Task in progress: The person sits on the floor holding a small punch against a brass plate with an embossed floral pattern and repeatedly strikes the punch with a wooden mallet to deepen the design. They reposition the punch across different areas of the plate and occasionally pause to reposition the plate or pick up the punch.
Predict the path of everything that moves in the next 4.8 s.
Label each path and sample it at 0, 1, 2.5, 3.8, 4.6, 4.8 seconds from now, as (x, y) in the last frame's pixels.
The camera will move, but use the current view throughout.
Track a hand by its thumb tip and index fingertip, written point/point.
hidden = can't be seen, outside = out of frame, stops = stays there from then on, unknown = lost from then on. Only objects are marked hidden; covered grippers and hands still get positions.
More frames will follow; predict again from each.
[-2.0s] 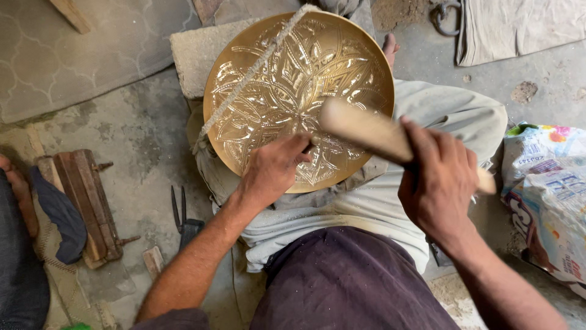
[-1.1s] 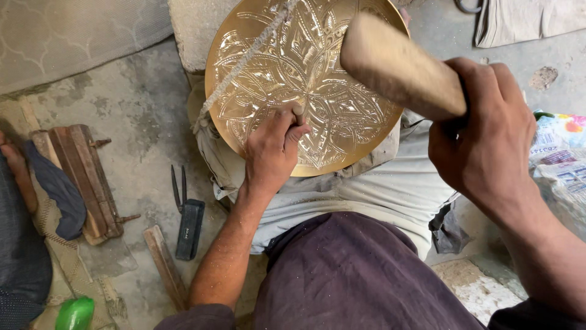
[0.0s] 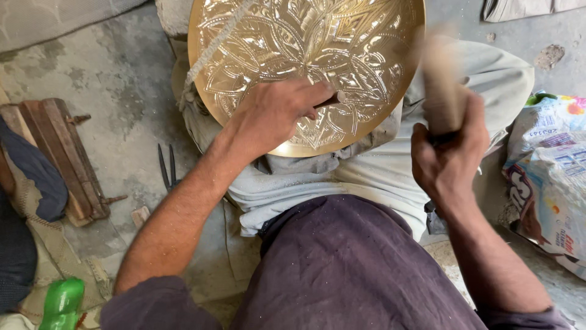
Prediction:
wooden mallet: (444, 105) (416, 117) (465, 106) (418, 114) (418, 117) (469, 87)
small metal punch: (325, 100) (326, 101) (329, 105) (325, 98) (329, 101) (282, 76)
left hand: (305, 97)/(331, 89) (311, 101)/(334, 92) (310, 103)/(335, 96) (315, 105)/(330, 92) (314, 99)/(325, 91) (294, 83)/(284, 66)
right hand: (433, 124)/(444, 93) (433, 130)/(436, 101) (422, 138)/(437, 109) (425, 134)/(432, 105) (435, 127)/(435, 102) (446, 126)/(465, 95)

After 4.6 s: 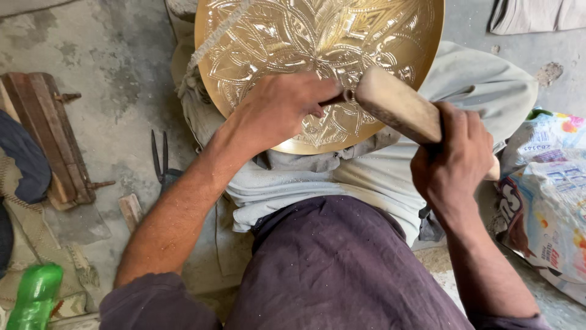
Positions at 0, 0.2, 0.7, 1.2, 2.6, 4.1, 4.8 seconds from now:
wooden mallet: (423, 121) (477, 95) (483, 38) (423, 51) (450, 95) (462, 108) (458, 144)
small metal punch: (334, 98) (289, 68) (291, 78) (298, 80) (308, 98) (333, 109) (307, 59)
left hand: (320, 95)/(332, 88) (302, 77)/(292, 58) (305, 86)/(291, 76) (309, 93)/(300, 62) (323, 112)/(312, 95) (316, 110)/(336, 103) (304, 74)/(292, 59)
right hand: (438, 133)/(441, 108) (451, 132)/(473, 102) (471, 74)/(485, 13) (453, 62)/(442, 26) (452, 123)/(471, 89) (438, 138)/(461, 102) (451, 170)/(466, 133)

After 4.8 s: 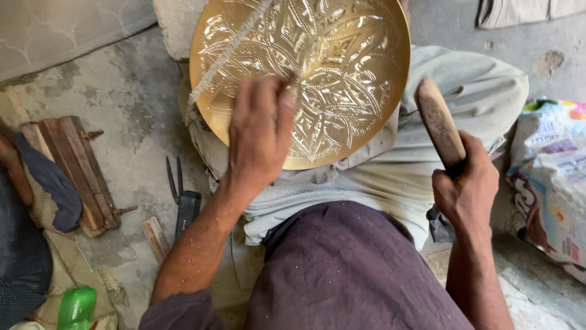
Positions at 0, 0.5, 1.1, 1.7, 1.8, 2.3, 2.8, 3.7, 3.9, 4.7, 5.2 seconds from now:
wooden mallet: (451, 142) (438, 122) (426, 94) (426, 84) (435, 100) (463, 56) (434, 79) (460, 122) (424, 139) (501, 71) (486, 70)
small metal punch: (291, 84) (315, 122) (321, 121) (321, 122) (320, 119) (319, 118) (315, 118) (160, 157) (185, 156) (342, 78) (348, 81)
left hand: (289, 99)/(279, 85) (324, 137)/(323, 111) (317, 131)/(323, 118) (316, 129)/(323, 117) (317, 128)/(323, 114) (322, 131)/(321, 115) (325, 134)/(317, 119) (183, 150)/(161, 149) (207, 152)/(186, 146) (340, 84)/(353, 53) (352, 89)/(365, 53)
right hand: (447, 167)/(457, 132) (439, 149)/(448, 113) (441, 114)/(431, 82) (436, 108)/(436, 71) (441, 103)/(427, 78) (450, 92)/(456, 51) (442, 91)/(434, 63) (443, 147)/(467, 121) (417, 166)/(441, 134) (455, 109)/(488, 79) (466, 104)/(501, 62)

